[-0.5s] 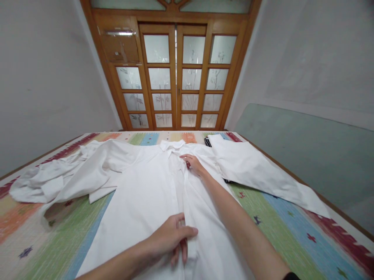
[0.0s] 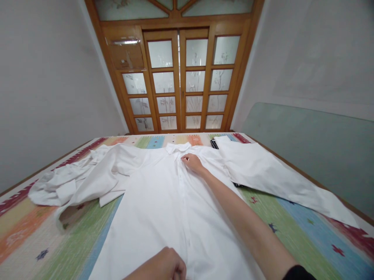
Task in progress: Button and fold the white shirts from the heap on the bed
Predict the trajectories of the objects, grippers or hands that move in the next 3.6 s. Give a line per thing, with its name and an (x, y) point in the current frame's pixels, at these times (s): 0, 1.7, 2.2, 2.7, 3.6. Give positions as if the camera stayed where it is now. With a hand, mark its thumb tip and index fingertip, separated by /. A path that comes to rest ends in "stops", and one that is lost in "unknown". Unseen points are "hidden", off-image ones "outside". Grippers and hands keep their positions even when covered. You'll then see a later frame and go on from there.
white long-sleeved button-up shirt: (182, 202) (181, 192) (181, 192) (178, 189) (183, 201)
right hand: (184, 160)/(181, 160) (181, 144)/(181, 148) (178, 151)/(178, 150) (179, 150)/(178, 147) (173, 187)/(175, 173)

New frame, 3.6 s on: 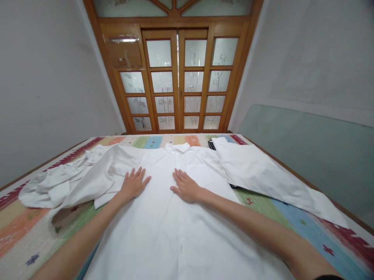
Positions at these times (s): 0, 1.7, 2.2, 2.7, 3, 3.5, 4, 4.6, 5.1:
left hand: (149, 178)/(145, 171) (176, 173)/(174, 169) (183, 181)/(182, 170) (183, 182)/(182, 171) (182, 181)/(182, 171) (182, 181)/(181, 172) (182, 181)/(181, 172) (182, 181)/(181, 171) (179, 181)/(179, 169)
right hand: (170, 189)/(173, 175) outside unknown

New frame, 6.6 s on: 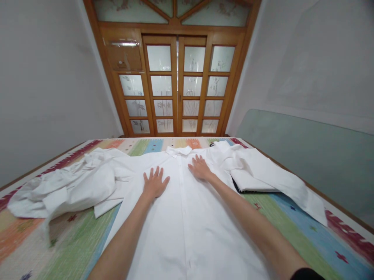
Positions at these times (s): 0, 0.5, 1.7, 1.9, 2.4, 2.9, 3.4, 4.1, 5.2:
white long-sleeved button-up shirt: (183, 205) (183, 205) (183, 205) (183, 205) (183, 205) (181, 198) (181, 198) stops
right hand: (189, 166)/(193, 160) (190, 163)/(195, 157) (188, 159)/(190, 152) (188, 157)/(190, 151) (184, 155)/(191, 150) stops

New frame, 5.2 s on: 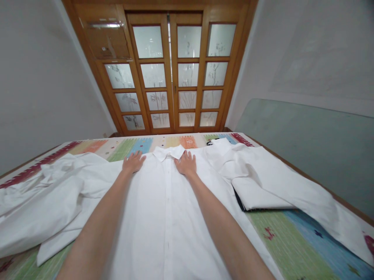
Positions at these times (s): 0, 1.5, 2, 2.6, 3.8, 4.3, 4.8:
left hand: (143, 156)/(141, 153) (156, 158)/(158, 156) (165, 158)/(166, 148) (164, 159)/(166, 149) (166, 159)/(163, 151) (168, 157)/(163, 150) (167, 155)/(162, 151)
right hand: (176, 159)/(183, 152) (174, 162)/(172, 161) (172, 160)/(170, 159) stops

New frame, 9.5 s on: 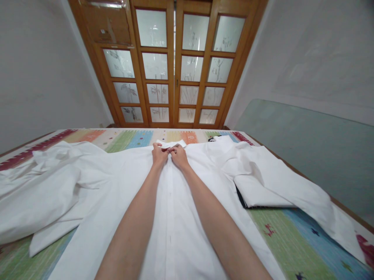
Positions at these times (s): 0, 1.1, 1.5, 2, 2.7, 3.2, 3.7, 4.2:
left hand: (170, 151)/(161, 146) (165, 147)/(164, 150) (170, 151)/(172, 151) (168, 150)/(169, 149) stops

